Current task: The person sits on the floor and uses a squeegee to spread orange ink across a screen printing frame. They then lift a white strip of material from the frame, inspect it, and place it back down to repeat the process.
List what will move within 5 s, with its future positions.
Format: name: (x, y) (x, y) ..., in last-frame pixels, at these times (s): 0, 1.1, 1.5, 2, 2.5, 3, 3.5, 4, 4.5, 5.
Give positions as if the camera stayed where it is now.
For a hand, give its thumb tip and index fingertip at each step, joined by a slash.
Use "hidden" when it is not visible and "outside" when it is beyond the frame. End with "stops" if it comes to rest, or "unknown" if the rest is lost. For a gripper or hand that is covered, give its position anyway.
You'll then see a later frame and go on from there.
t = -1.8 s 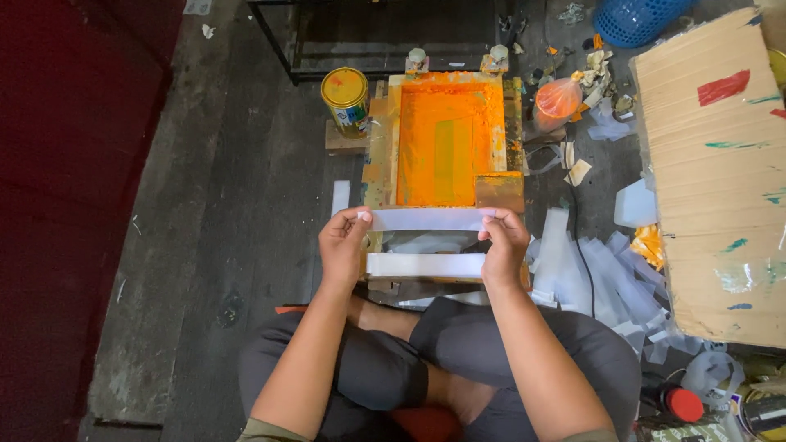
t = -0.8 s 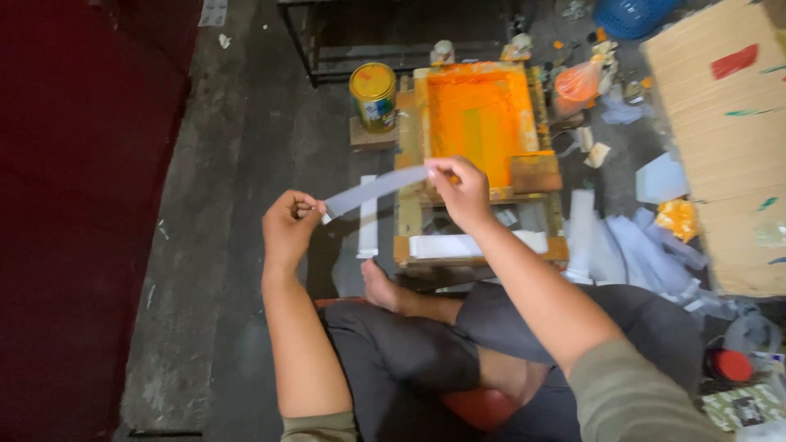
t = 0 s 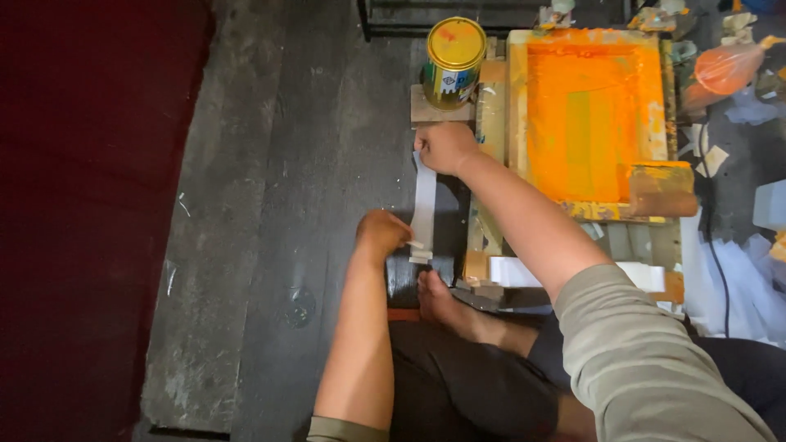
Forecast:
left hand: (407, 237)/(412, 234) (438, 245)/(422, 227) (447, 254)/(429, 234) (449, 247)/(428, 233) (447, 247)/(426, 216) (454, 249)/(424, 207) (445, 226)/(414, 181) (508, 231)/(479, 171) (564, 296)/(562, 251) (547, 293)/(541, 256)
right hand: (424, 147)/(420, 151) (419, 177)/(413, 156) (417, 180)/(412, 165) (415, 181)/(415, 162) (411, 181)/(407, 159) (413, 183)/(404, 150) (400, 172)/(381, 131) (602, 274)/(614, 218) (672, 315)/(704, 257) (651, 299)/(641, 259)

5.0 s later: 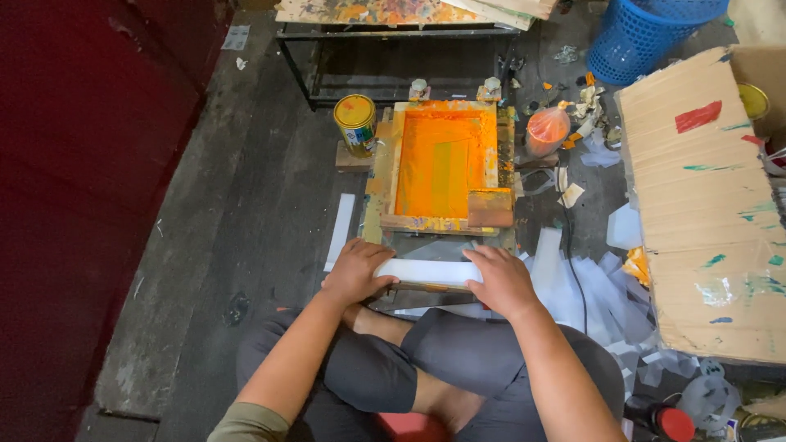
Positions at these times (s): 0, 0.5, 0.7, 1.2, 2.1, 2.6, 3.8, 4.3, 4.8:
translucent white strip: hidden hidden hidden (426, 257) (427, 220) (456, 239) (406, 212) (406, 212) (377, 227)
left hand: (396, 279)/(394, 252) (395, 282)/(393, 257) (395, 279)/(392, 255) (393, 266)/(390, 244) (380, 222)/(375, 205) (408, 233)/(408, 222) (358, 207)/(355, 201) (358, 208)/(356, 200) (397, 223)/(407, 207)
right hand: (469, 282)/(464, 253) (471, 282)/(466, 261) (471, 281)/(465, 260) (471, 270)/(467, 242) (478, 235)/(475, 222) (432, 235)/(426, 215) (466, 212)/(459, 206) (465, 212)/(461, 205) (438, 229)/(432, 220)

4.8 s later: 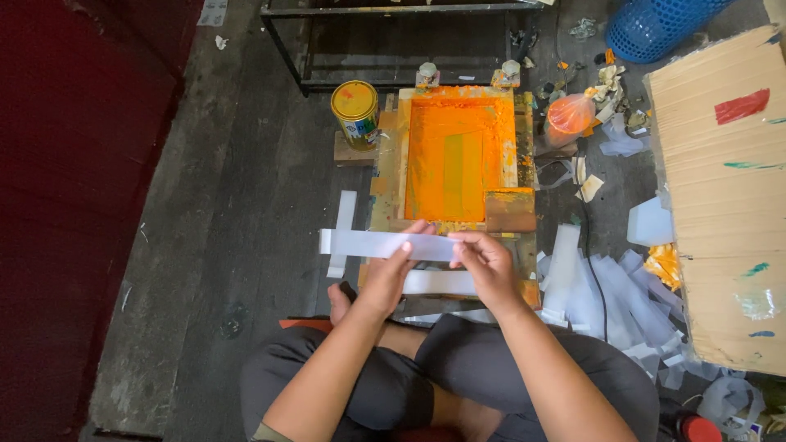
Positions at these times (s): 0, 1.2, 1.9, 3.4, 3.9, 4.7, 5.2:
translucent white strip: (391, 244) (436, 229) (442, 218) (496, 254) (490, 248) (414, 230) (416, 233)
left hand: (414, 243)/(423, 220) (378, 221)/(377, 215) (379, 225)/(382, 217) (437, 258)/(438, 235) (421, 246)/(426, 234) (358, 221)/(351, 211) (369, 230)/(380, 197)
right hand: (459, 246)/(452, 235) (498, 227)/(496, 216) (508, 230)/(505, 220) (463, 253)/(454, 226) (474, 243)/(464, 230) (473, 232)/(468, 219) (480, 233)/(477, 220)

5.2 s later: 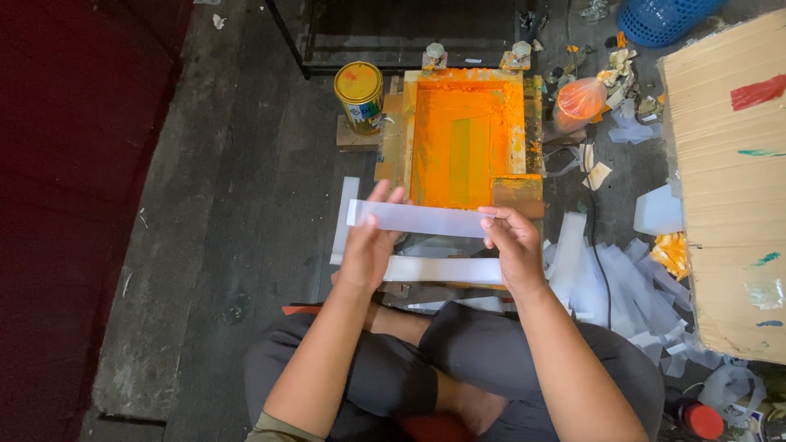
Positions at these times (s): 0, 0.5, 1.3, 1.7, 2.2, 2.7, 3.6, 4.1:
translucent white strip: (420, 220) (395, 248) (432, 215) (445, 213) (507, 242) (482, 256) (441, 267) (441, 224)
orange-inked wooden screen frame: (463, 144) (463, 144) (463, 144) (463, 144) (463, 144) (463, 144) (459, 141) (470, 109)
wooden squeegee: (518, 195) (518, 195) (518, 195) (518, 195) (518, 195) (518, 195) (514, 181) (565, 124)
left hand: (373, 216)/(383, 182) (435, 236)/(447, 216) (377, 204)/(386, 193) (388, 210)/(390, 196) (466, 295)/(477, 261) (476, 316)/(484, 291) (422, 310)/(442, 284) (443, 253)/(454, 247)
right hand: (485, 220)/(482, 207) (451, 245)/(444, 231) (498, 214)/(495, 202) (495, 221)/(509, 190) (547, 200)/(570, 181) (503, 208)/(513, 184) (477, 226)/(471, 182) (498, 164)/(501, 149)

